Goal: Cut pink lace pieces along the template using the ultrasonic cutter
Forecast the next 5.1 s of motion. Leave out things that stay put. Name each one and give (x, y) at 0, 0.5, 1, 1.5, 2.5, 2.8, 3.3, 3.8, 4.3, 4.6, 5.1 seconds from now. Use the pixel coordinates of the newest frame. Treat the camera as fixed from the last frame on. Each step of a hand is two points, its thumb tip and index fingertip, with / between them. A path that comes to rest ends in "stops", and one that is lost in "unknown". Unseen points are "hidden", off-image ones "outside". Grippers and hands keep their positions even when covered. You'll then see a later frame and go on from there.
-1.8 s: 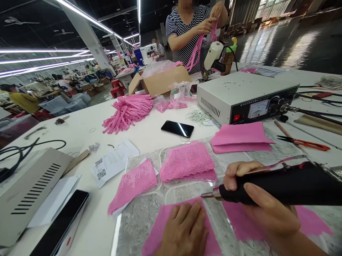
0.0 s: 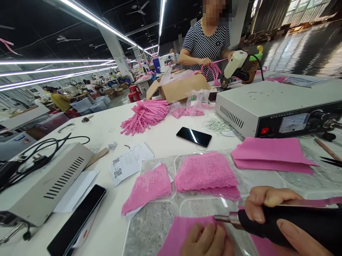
left hand: (226, 240)/(227, 240) (225, 241)/(227, 239) (231, 254)/(234, 242) outside/(236, 243) outside/(236, 245) outside/(236, 245) outside/(238, 247) (223, 249)/(226, 237) outside/(272, 243) outside/(270, 241) outside/(269, 242)

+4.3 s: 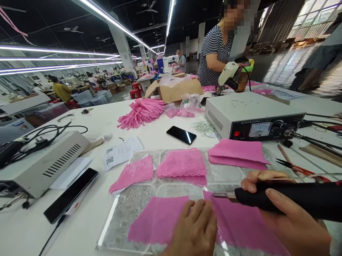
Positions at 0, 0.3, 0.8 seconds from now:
black handheld ultrasonic cutter: (289, 198) (281, 193) (267, 189)
right hand: (260, 185)/(263, 181) (251, 184)/(252, 181) (244, 181)/(246, 177)

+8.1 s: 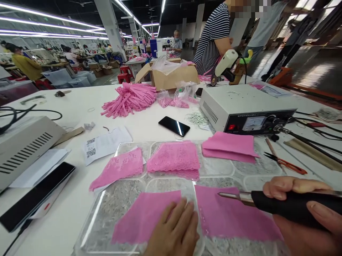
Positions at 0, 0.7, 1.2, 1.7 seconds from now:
black handheld ultrasonic cutter: (297, 205) (280, 192) (296, 196) (312, 199)
left hand: (195, 230)/(196, 217) (206, 218)/(203, 199) (211, 230)/(204, 200) (208, 218)/(203, 200)
right hand: (301, 200)/(301, 197) (270, 185)/(267, 184) unknown

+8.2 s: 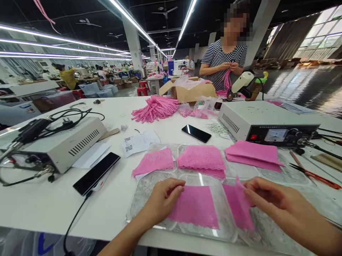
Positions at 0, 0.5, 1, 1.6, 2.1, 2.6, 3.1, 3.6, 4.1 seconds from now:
plain pink fabric panel: (193, 206) hidden hidden hidden hidden (188, 201) (154, 144) hidden hidden
pink lace piece: hidden (188, 207) (193, 207) (192, 206) (190, 205) (186, 197) (152, 142) (161, 156) (153, 157)
left hand: (182, 187)/(187, 186) (170, 189)/(174, 188) (161, 211)/(160, 208) (163, 212)/(164, 211) (159, 203)/(162, 204) (162, 209)/(167, 211) (137, 154)/(140, 157) (164, 168)/(165, 168) (188, 160)/(185, 163)

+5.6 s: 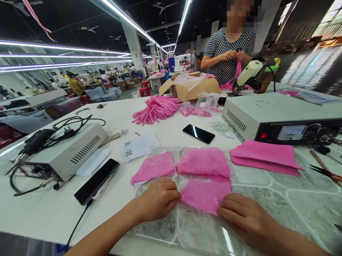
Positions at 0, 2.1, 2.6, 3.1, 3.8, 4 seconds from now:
pink lace piece: (206, 195) hidden (275, 202) (273, 200) (321, 218) (337, 219)
pink lace piece: (205, 196) (198, 211) (209, 220) (217, 215) stops
left hand: (178, 198)/(179, 205) (169, 213)/(171, 222) (183, 217)/(195, 214) (238, 219)/(244, 210) (279, 207)/(263, 206) (328, 237)/(289, 229)

